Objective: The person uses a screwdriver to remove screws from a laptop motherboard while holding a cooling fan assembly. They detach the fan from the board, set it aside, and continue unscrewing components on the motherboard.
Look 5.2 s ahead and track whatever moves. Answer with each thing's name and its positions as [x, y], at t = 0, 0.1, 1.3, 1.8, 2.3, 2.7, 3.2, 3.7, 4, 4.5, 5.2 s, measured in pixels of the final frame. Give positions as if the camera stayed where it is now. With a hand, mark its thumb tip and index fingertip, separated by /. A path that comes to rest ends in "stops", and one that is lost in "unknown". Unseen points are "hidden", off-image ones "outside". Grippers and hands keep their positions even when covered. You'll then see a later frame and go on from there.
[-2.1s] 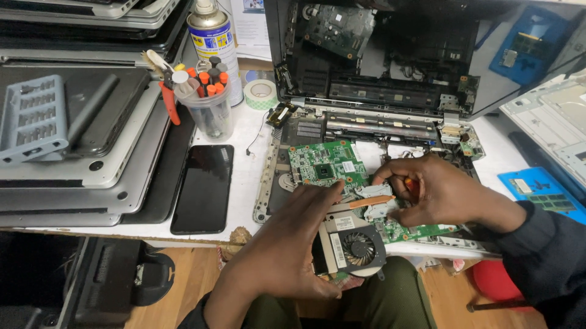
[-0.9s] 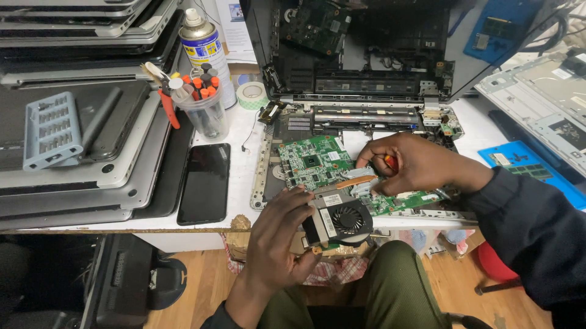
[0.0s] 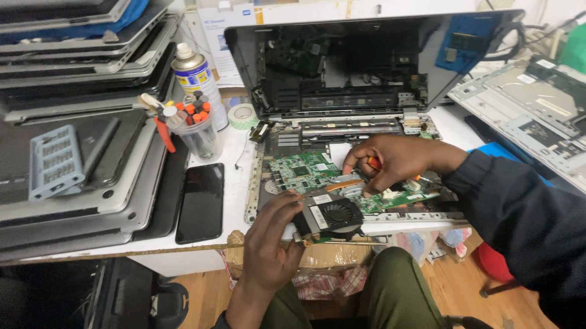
green laptop motherboard: [325, 176] [324, 176] [324, 176] [315, 174] [315, 174] [315, 174] [313, 178] [311, 178] [305, 179] [308, 179] [310, 177]
cooling fan with copper heatsink: [332, 209] [331, 210] [328, 222] [325, 223] [329, 222] [329, 222] [338, 221] [341, 215] [329, 221] [322, 222] [321, 223]
left hand: [300, 232]/[302, 205] [287, 235]/[301, 207] [347, 246]/[302, 204] [328, 248]/[299, 221] [340, 239]/[300, 207] [344, 242]/[287, 207] [338, 254]/[281, 210] [300, 246]/[268, 210] [305, 264]/[261, 204] [309, 259]/[269, 188] [317, 263]/[270, 187]
right hand: [367, 194]/[347, 179] [367, 197]/[345, 178] [365, 208]/[345, 179] [366, 210]/[342, 180] [367, 206]/[343, 180] [365, 203]/[343, 179] [371, 199]/[352, 181] [378, 192]/[354, 173] [370, 197]/[354, 177] [363, 204]/[341, 182] [358, 203]/[337, 180]

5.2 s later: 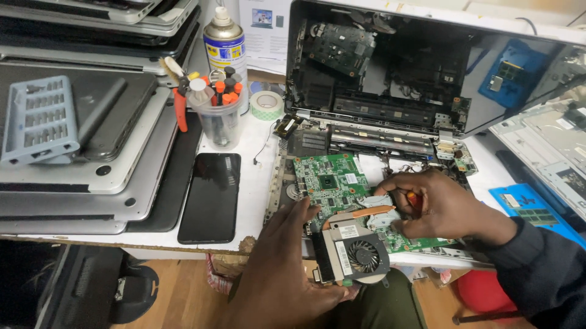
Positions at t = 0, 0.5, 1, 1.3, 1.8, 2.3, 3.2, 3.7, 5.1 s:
green laptop motherboard: [349, 192] [351, 190] [355, 188] [357, 188] [364, 191] [404, 179] [448, 177] [443, 181] [433, 248]
cooling fan with copper heatsink: [355, 247] [355, 247] [357, 245] [358, 246] [357, 246] [393, 209] [473, 133] [471, 131] [404, 259]
orange-handled screwdriver: [413, 198] [413, 200] [412, 198] [413, 199] [413, 198] [445, 173] [519, 204] [507, 207] [448, 233]
left hand: [350, 295]/[306, 197] [351, 284]/[327, 217] [351, 279]/[334, 218] [352, 278]/[335, 216] [340, 276]/[335, 216] [372, 233]/[366, 179] [472, 130]/[438, 119] [445, 152]/[449, 109] [508, 327]/[426, 238]
right hand: [395, 229]/[374, 199] [396, 229]/[376, 201] [393, 227]/[375, 197] [397, 228]/[378, 197] [397, 229]/[380, 196] [431, 205]/[406, 183] [466, 164]/[438, 155] [464, 166]/[458, 167] [420, 253]/[392, 226]

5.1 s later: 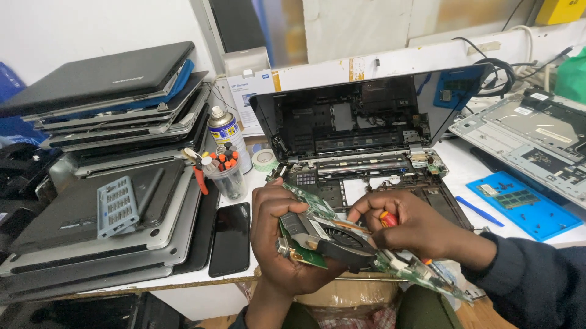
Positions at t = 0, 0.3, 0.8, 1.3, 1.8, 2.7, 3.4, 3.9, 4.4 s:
green laptop motherboard: [353, 228] [352, 237] [353, 235] [359, 236] [346, 193] [348, 194] [348, 210] [327, 209] [323, 208]
cooling fan with copper heatsink: [335, 239] [336, 237] [334, 236] [335, 239] [323, 252] [335, 248] [356, 261] [354, 272] [355, 273]
orange-handled screwdriver: [390, 221] [388, 229] [389, 229] [391, 233] [405, 232] hidden [367, 204] hidden hidden
left hand: [347, 249]/[305, 214] [346, 257]/[286, 207] [347, 249]/[284, 215] [346, 254]/[290, 216] [285, 253]/[284, 219] [305, 252]/[307, 230] [340, 265]/[332, 244] stops
right hand: [373, 241]/[349, 225] [373, 241]/[345, 235] [372, 242]/[350, 237] [375, 249]/[353, 239] [369, 248]/[367, 216] [375, 238]/[367, 201] [357, 187]/[348, 179] [326, 243]/[312, 233] [318, 256]/[314, 249]

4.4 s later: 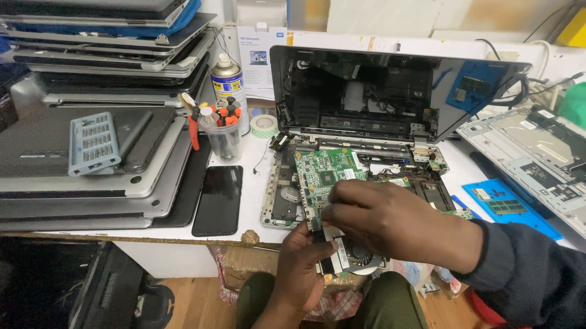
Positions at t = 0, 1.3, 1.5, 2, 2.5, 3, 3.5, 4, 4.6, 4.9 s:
green laptop motherboard: [330, 182] [321, 178] [318, 180] [320, 182] [322, 184] [356, 198] [355, 199] [354, 199] [349, 191] [349, 207]
cooling fan with copper heatsink: [353, 251] [355, 255] [356, 251] [353, 251] [350, 251] [348, 247] [346, 250] [349, 245] [369, 223] [396, 192]
orange-handled screwdriver: hidden hidden hidden hidden hidden [420, 176] [398, 207] [402, 211] [435, 195] [468, 174]
left hand: [336, 243]/[333, 220] [335, 245]/[333, 226] [334, 245]/[335, 226] [333, 243]/[332, 227] [332, 242]/[328, 226] [325, 243]/[326, 229] [319, 242]/[322, 228] [321, 232]/[326, 223] [301, 223]/[309, 215] [304, 226]/[303, 219]
right hand: [331, 226]/[327, 219] [345, 230]/[334, 220] [378, 206]/[336, 226] [347, 211]/[332, 221] [343, 218]/[344, 222] [404, 164]/[390, 155] [385, 246]/[373, 202] [387, 235]/[376, 197] [410, 220]/[398, 186] [438, 194]/[433, 167]

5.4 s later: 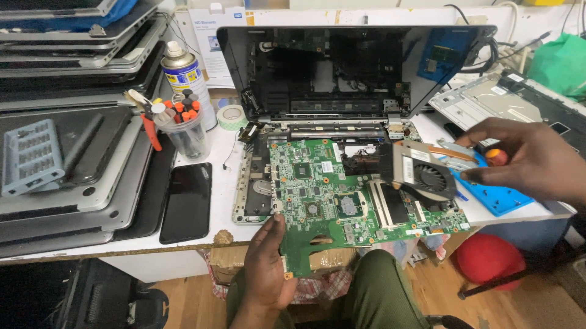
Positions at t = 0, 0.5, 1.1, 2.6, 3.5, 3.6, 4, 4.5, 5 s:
cooling fan with copper heatsink: [424, 171] [478, 195] [469, 204] [367, 312] [338, 254] [337, 252] [336, 245] [331, 244] [331, 250]
orange-handled screwdriver: [496, 157] [563, 188] [554, 197] [434, 268] [406, 217] [404, 215] [400, 209] [394, 207] [395, 213]
left hand: [277, 220]/[284, 209] [280, 229]/[277, 219] [281, 226]/[281, 214] [285, 233]/[280, 216] [284, 225]/[303, 228] [285, 224]/[308, 218] [280, 224]/[305, 210] [287, 224]/[310, 217] [284, 223]/[302, 213]
right hand: [467, 179]/[461, 151] [520, 203]/[519, 174] [510, 212]/[511, 179] [404, 285]/[389, 244] [380, 240]/[369, 199] [378, 237]/[367, 196] [374, 231]/[366, 191] [368, 231]/[358, 190] [369, 236]/[358, 196]

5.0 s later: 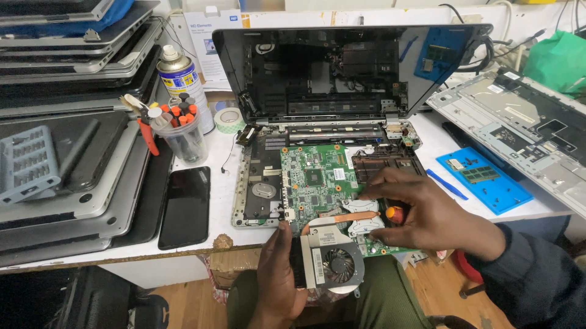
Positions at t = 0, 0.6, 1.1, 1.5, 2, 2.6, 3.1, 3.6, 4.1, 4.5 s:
green laptop motherboard: [337, 194] [336, 195] [339, 198] [336, 197] [337, 196] [337, 196] [335, 197] [332, 195] [327, 194] [322, 190]
orange-handled screwdriver: [395, 215] [394, 211] [393, 213] [389, 216] [389, 217] [443, 169] [384, 181] [389, 175] [353, 208] [323, 217]
left hand: [283, 227]/[301, 217] [293, 229]/[309, 223] [297, 231]/[312, 225] [308, 236]/[311, 221] [302, 234]/[307, 219] [298, 233]/[305, 216] [296, 238]/[302, 219] [294, 236]/[301, 217] [302, 241]/[303, 224] [305, 241]/[307, 223]
right hand: [369, 239]/[357, 199] [369, 238]/[357, 199] [367, 239]/[357, 202] [365, 239]/[356, 200] [365, 239]/[356, 200] [441, 122]/[421, 117] [380, 184]/[370, 147] [379, 179]/[377, 162] [352, 214]/[338, 202] [327, 222]/[310, 215]

